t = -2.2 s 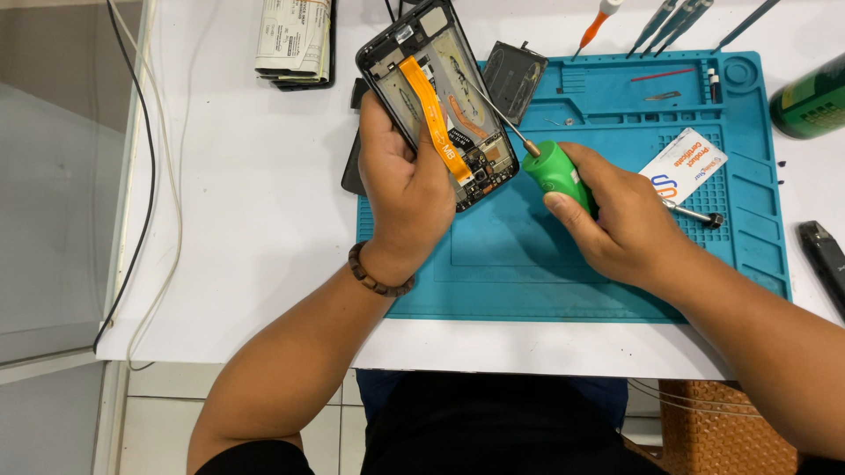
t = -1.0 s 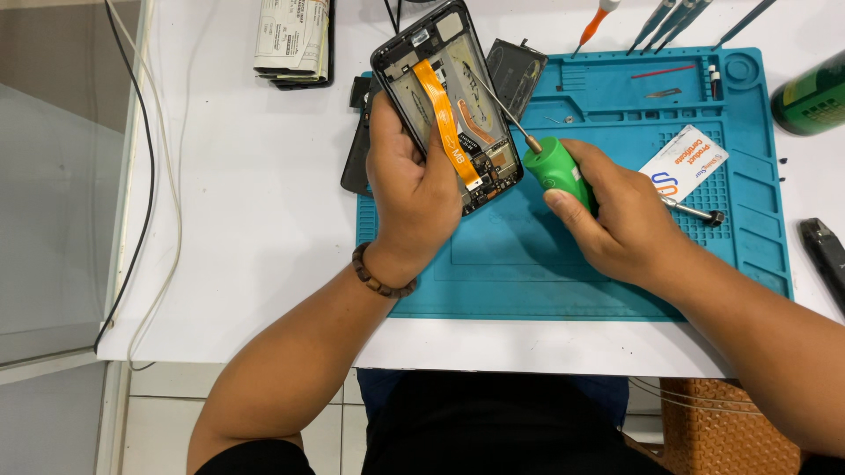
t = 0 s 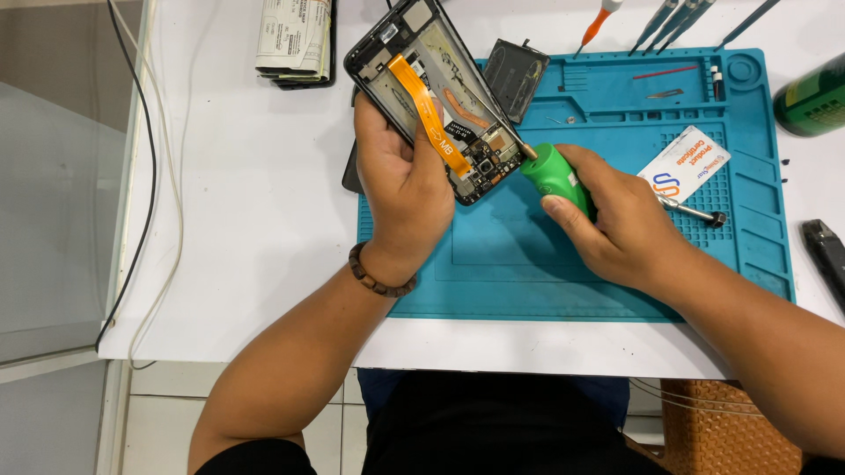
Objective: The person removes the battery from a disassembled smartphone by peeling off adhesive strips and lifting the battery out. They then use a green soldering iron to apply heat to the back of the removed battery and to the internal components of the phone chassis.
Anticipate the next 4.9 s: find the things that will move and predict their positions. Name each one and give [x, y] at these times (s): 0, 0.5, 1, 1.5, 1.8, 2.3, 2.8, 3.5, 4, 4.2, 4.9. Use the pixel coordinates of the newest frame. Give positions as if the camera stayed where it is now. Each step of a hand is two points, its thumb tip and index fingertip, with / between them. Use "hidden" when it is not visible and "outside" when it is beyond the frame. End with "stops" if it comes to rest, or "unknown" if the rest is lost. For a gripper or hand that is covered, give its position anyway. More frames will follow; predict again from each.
opened smartphone chassis with orange ribbon cable: [433, 100] [435, 100] [440, 104] [440, 104] [442, 104] [446, 106] [448, 106] [438, 102] [441, 104] [447, 106] [451, 109]
left hand: [428, 106]/[408, 69] [431, 104]/[411, 65] [435, 110]/[418, 72] [436, 111]/[419, 74] [438, 109]/[424, 76] [444, 113]/[428, 76] [445, 115]/[429, 76] [436, 108]/[419, 74] [439, 108]/[422, 73] [445, 113]/[429, 78] [448, 114]/[435, 75]

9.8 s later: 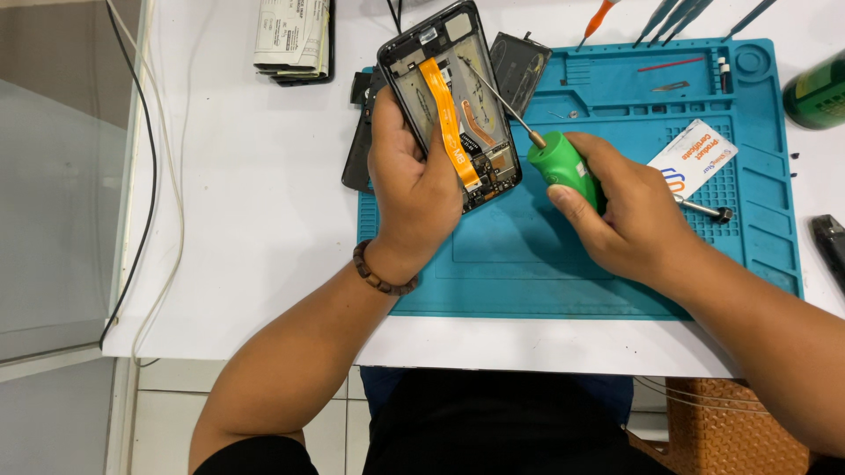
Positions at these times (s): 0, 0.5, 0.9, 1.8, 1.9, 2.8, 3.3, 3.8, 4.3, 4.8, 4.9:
opened smartphone chassis with orange ribbon cable: [450, 104] [449, 105] [449, 110] [555, 196] [555, 193] [580, 213] [592, 226] [580, 213] [527, 168] [540, 203] [547, 168]
green soldering iron: [561, 168] [562, 167] [570, 160] [563, 159] [566, 160] [604, 171] [612, 193] [606, 147] [656, 109] [649, 131] [680, 114]
left hand: [446, 111]/[430, 72] [446, 112]/[433, 73] [449, 113]/[432, 73] [540, 190]/[567, 120] [542, 191]/[572, 121] [564, 219]/[603, 193] [574, 232]/[614, 213] [556, 214]/[592, 162] [521, 154]/[531, 111] [547, 193]/[562, 122] [507, 149]/[527, 80]
right hand: [555, 193]/[557, 143] [556, 192]/[560, 140] [565, 188]/[569, 134] [559, 202]/[564, 150] [566, 205]/[563, 149] [653, 70]/[656, 71] outside [645, 166]/[589, 135] [677, 117]/[647, 84] [602, 161]/[606, 122] [626, 134]/[637, 93]

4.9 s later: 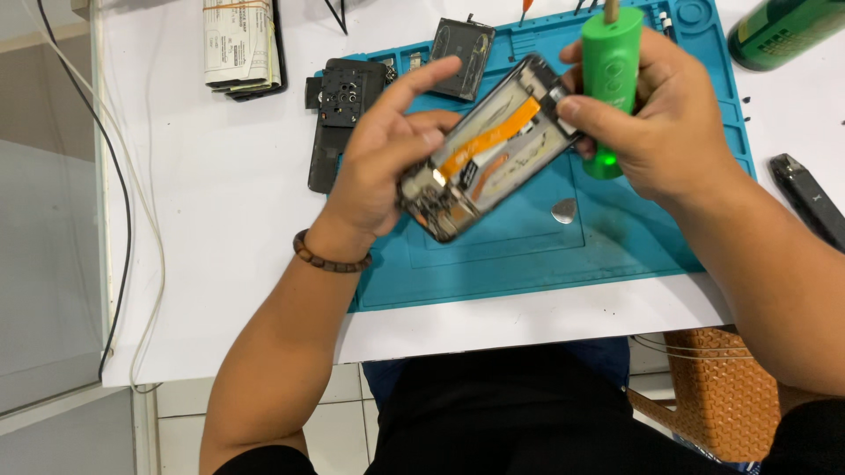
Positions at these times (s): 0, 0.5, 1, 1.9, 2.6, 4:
opened smartphone chassis with orange ribbon cable: [491, 148] [451, 91] [350, 80] [305, 74] [312, 79] [319, 84]
green soldering iron: [610, 77] [580, 113] [533, 142] [531, 139] stops
left hand: [443, 135]/[458, 64] [433, 121]/[442, 71] [351, 88]/[323, 50] [320, 82]/[264, 43] [324, 86]/[279, 49] [330, 88]/[292, 53]
right hand: [563, 104]/[568, 62] [529, 135]/[556, 96] [522, 181]/[527, 137] [526, 169]/[515, 118] stops

